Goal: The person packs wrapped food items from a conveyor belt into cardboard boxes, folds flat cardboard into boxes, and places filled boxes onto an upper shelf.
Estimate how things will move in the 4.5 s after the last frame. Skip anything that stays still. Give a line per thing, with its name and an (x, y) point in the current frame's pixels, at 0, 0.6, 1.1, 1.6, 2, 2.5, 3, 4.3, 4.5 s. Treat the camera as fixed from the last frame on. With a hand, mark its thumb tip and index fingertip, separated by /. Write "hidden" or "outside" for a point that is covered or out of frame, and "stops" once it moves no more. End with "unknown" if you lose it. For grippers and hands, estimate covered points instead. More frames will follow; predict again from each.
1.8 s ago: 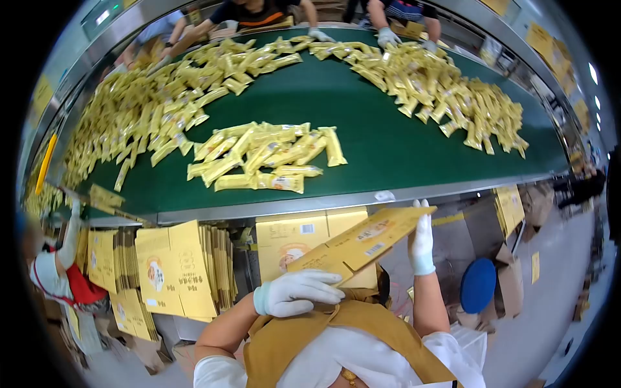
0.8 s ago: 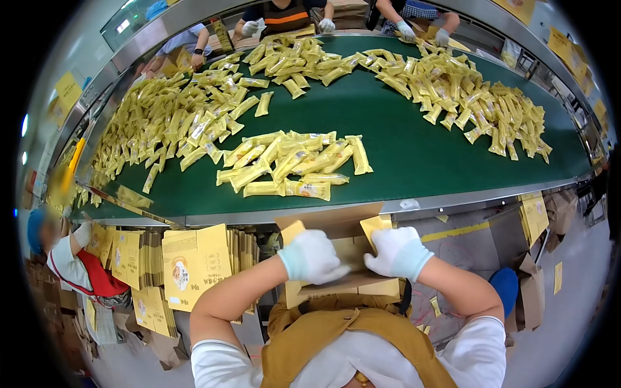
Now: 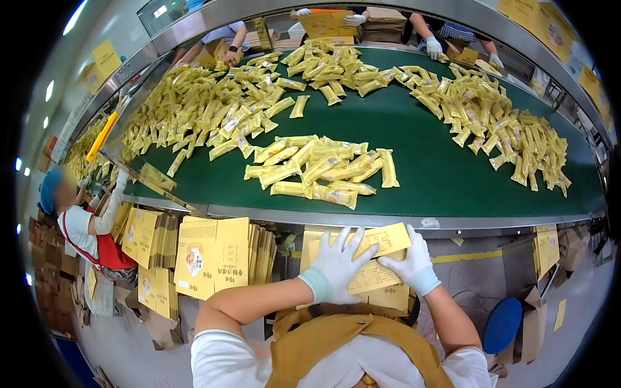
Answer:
yellow cardboard box: (361, 262) (386, 265) (373, 271) (362, 269) (358, 267) (357, 261) stops
left hand: (359, 295)/(373, 244) (344, 263)/(363, 256) (332, 262)/(345, 263) (339, 252)/(334, 258) (325, 255)/(320, 246) (332, 198)/(312, 168) (354, 190)/(340, 159) (319, 173)/(310, 160) (309, 170)/(305, 153)
right hand: (383, 261)/(413, 224) (428, 266)/(439, 239) (402, 285)/(419, 249) (385, 274)/(400, 248) (388, 274)/(391, 261) (351, 189)/(348, 163) (376, 173)/(374, 160) (395, 183)/(392, 174) (386, 187)/(383, 174)

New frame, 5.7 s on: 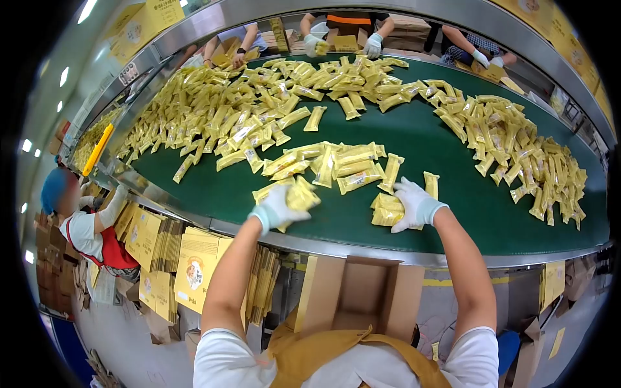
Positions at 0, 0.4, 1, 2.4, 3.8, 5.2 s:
bunch of yellow snack packs: (297, 198) (287, 201) (281, 202) (361, 281) (346, 278) (346, 278)
bunch of yellow snack packs: (392, 210) (394, 229) (399, 223) (342, 314) stops
bunch of yellow snack packs: hidden hidden hidden hidden (336, 197) (288, 211)
bunch of yellow snack packs: hidden hidden hidden hidden (425, 217) (367, 216)
left hand: (308, 220)/(292, 189) (291, 222)/(281, 185) (292, 218)/(274, 184) (346, 303)/(368, 271) (337, 212)/(333, 179) (289, 230)/(290, 194)
right hand: (394, 230)/(396, 196) (395, 251)/(399, 218) (394, 251)/(409, 194) (343, 338)/(342, 312) (418, 226)/(433, 207) (361, 234)/(366, 200)

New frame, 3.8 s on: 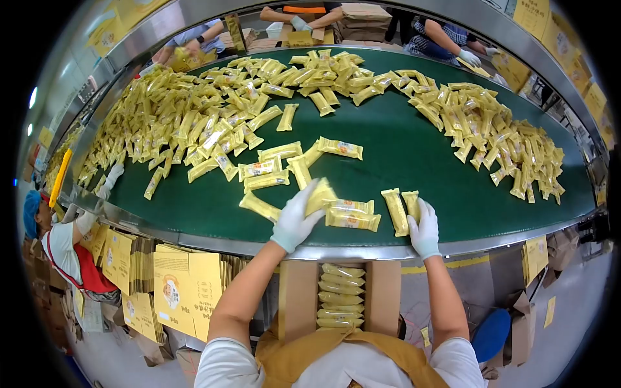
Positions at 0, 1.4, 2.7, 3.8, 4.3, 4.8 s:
bunch of yellow snack packs: (318, 198) (266, 217) (276, 196) (329, 299) (327, 282) (310, 281)
bunch of yellow snack packs: (411, 209) (353, 215) (355, 204) (316, 322) (313, 325) (311, 315)
left hand: (325, 215)/(318, 181) (274, 238)/(271, 201) (285, 218)/(270, 171) (328, 310)/(336, 269) (320, 300)/(337, 265) (293, 293)/(317, 275)
right hand: (407, 219)/(419, 199) (351, 235)/(353, 199) (352, 228)/(353, 183) (304, 336)/(301, 309) (307, 329)/(311, 308) (335, 294)/(329, 286)

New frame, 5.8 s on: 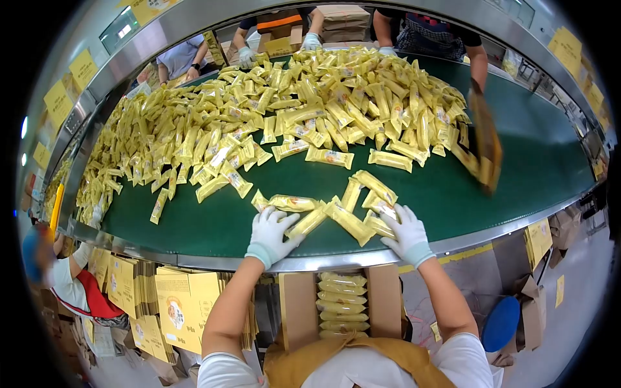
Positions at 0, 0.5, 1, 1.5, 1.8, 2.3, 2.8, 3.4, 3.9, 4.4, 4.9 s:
yellow cardboard box: (342, 307) (342, 307) (342, 307) (342, 307) (342, 307) (342, 307) (342, 307) (332, 319) (323, 300) (289, 257) outside
bunch of yellow snack packs: (266, 206) (252, 201) (292, 214) (287, 219) (294, 226) (297, 267) (338, 311) (331, 313) hidden hidden hidden
bunch of yellow snack packs: (384, 223) (386, 209) (385, 213) (396, 228) (399, 235) (344, 341) (337, 349) hidden hidden hidden hidden
left hand: (296, 237)/(295, 215) (262, 228)/(263, 207) (295, 224)/(282, 202) (286, 235)/(278, 216) (295, 245)/(282, 213) (313, 300)/(285, 243) (338, 327)/(345, 302) (338, 347)/(334, 314) (317, 333)/(319, 322) (311, 294)/(313, 274) outside
right hand: (385, 241)/(386, 217) (393, 222)/(397, 204) (388, 228)/(398, 214) (397, 242)/(407, 221) (402, 249)/(410, 223) (350, 351)/(344, 335) (347, 357)/(345, 346) (346, 280)/(355, 270) (377, 289)/(376, 282) (372, 267)/(373, 247) unknown

